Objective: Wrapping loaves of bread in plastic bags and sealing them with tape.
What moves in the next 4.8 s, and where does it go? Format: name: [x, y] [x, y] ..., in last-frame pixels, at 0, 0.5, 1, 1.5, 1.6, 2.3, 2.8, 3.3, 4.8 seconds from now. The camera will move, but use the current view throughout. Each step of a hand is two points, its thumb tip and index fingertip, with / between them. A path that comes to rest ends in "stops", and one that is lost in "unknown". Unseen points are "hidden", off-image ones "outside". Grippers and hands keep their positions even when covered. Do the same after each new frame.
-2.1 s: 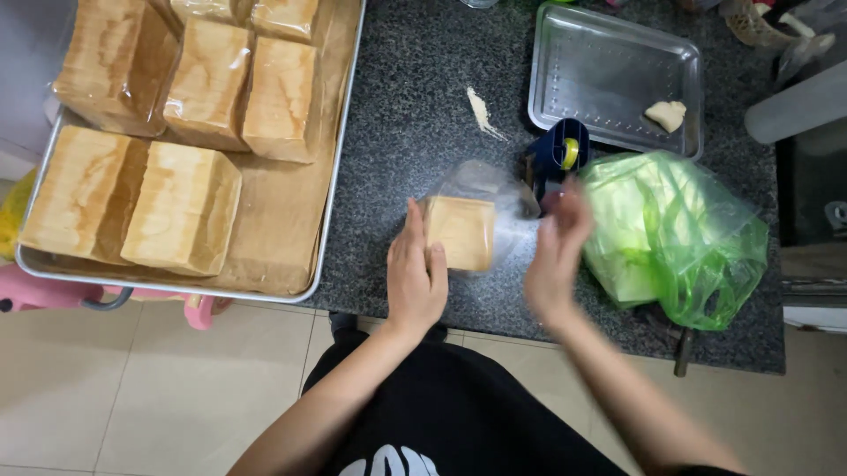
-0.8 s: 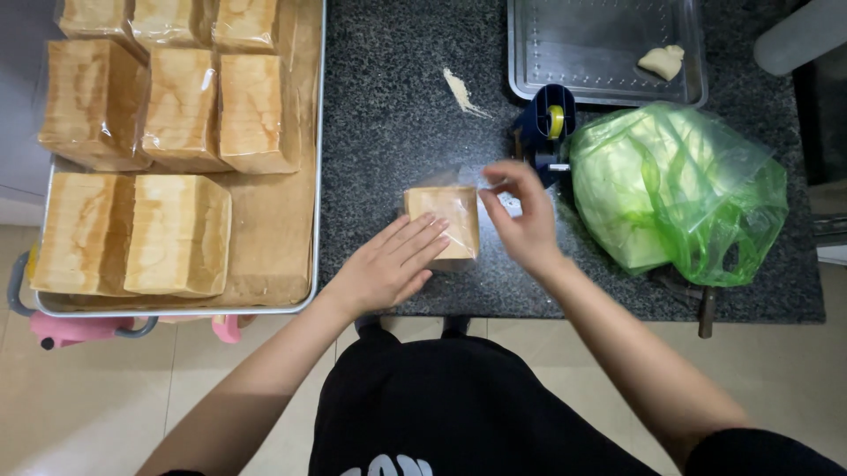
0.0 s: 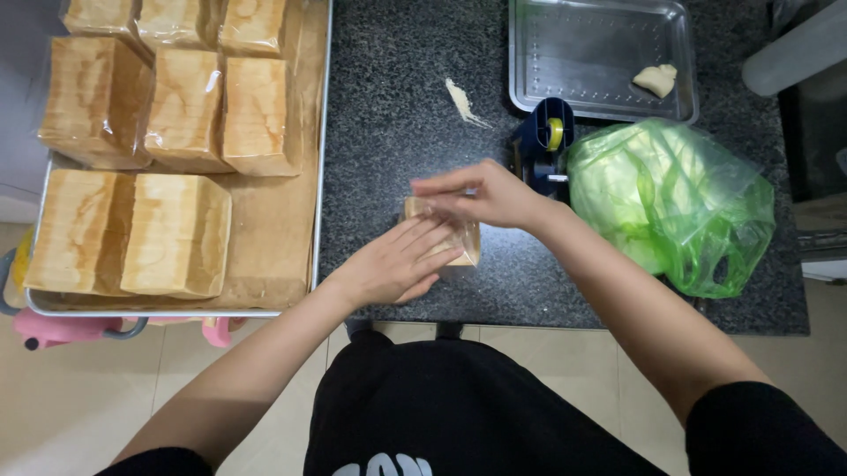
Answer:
bread loaf in clear plastic wrap: [442, 230] [444, 224] [451, 221] [458, 224] [458, 224] [458, 226] [457, 229] [456, 230] [455, 223]
left hand: [439, 273]/[460, 246] [435, 279]/[468, 282] [457, 259]/[465, 233] [468, 263]/[475, 240] [467, 264]/[473, 239] [467, 264]/[475, 240] [465, 271]/[480, 244] [464, 270]/[461, 234] [463, 247]/[437, 139]
right hand: [433, 208]/[418, 190] [468, 260]/[443, 210] [568, 191]/[580, 174] [568, 164]/[563, 182] [566, 168]/[564, 183] [554, 201]/[546, 207] [530, 231]/[533, 226] [485, 264]/[514, 258] [494, 262]/[475, 283]

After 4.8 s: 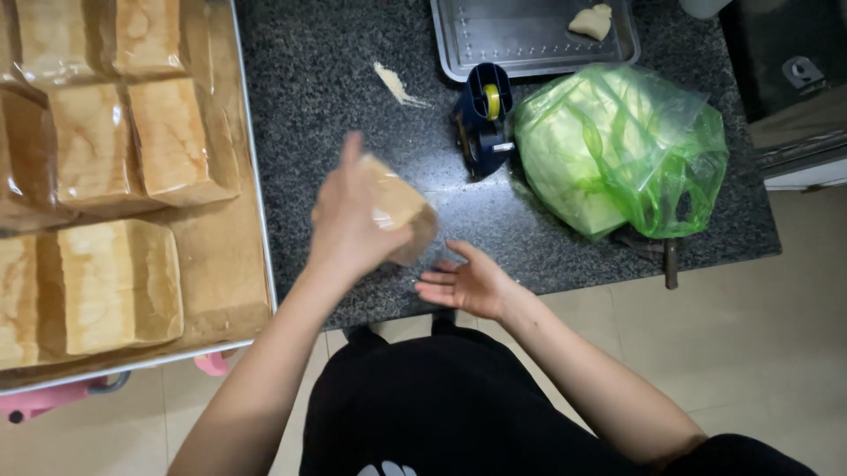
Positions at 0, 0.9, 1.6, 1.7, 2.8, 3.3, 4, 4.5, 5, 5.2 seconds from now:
bread loaf in clear plastic wrap: [392, 212] [387, 237] [379, 241] [377, 244] [395, 234] [396, 237] [390, 233] [387, 231] [390, 235] [388, 238]
left hand: [407, 233]/[352, 127] [398, 293]/[333, 230] [320, 271]/[328, 261] [320, 273]/[326, 265] [346, 260]/[341, 262] [370, 262]/[363, 230] [408, 264]/[423, 231] [413, 264]/[423, 238] [387, 294]/[349, 268] [315, 282]/[326, 242]
right hand: [449, 238]/[436, 262] [409, 218]/[413, 192] [448, 197]/[442, 202] [447, 197]/[439, 205] [451, 182]/[452, 194] [466, 193]/[446, 187] [430, 217]/[425, 189] [424, 218]/[418, 188] [398, 256]/[393, 215] [391, 266]/[392, 223]

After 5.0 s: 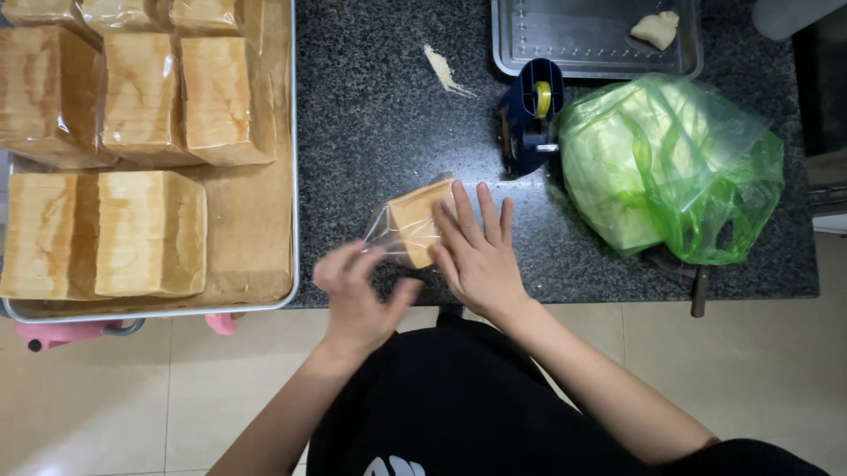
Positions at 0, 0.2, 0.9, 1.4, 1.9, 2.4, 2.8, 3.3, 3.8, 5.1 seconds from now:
left hand: [416, 282]/[383, 250] [347, 260]/[365, 221] [414, 254]/[422, 245] [432, 231]/[435, 226] [436, 238]/[444, 211] [425, 232]/[435, 217] [422, 239]/[418, 214] [417, 232]/[414, 208] [415, 235]/[412, 210] [422, 231]/[418, 210]
right hand: [432, 245]/[433, 204] [425, 254]/[432, 212] [439, 269]/[434, 208] [424, 273]/[438, 214] [434, 278]/[439, 202] [457, 275]/[468, 160] [552, 130]/[551, 151] [551, 150]/[550, 155] [553, 146]/[535, 161] [443, 241]/[442, 230]

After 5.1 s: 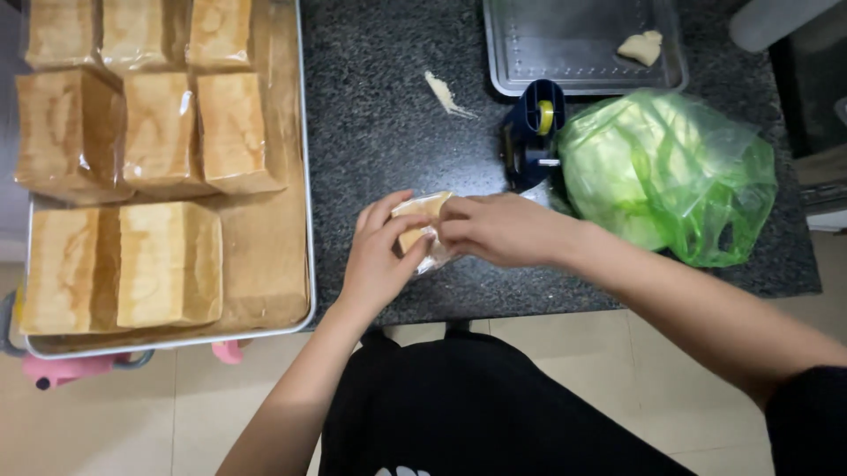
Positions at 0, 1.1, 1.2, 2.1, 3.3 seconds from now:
bread loaf in clear plastic wrap: [425, 231] [429, 231] [432, 231] [429, 236] [397, 217]
left hand: [433, 242]/[429, 223] [429, 263]/[426, 214] [430, 263]/[423, 213] [427, 270]/[415, 214] [381, 230]/[348, 168]
right hand: [454, 252]/[452, 240] [436, 236]/[447, 226] [436, 235]/[447, 225] [442, 219]/[438, 195] [499, 164]/[485, 164]

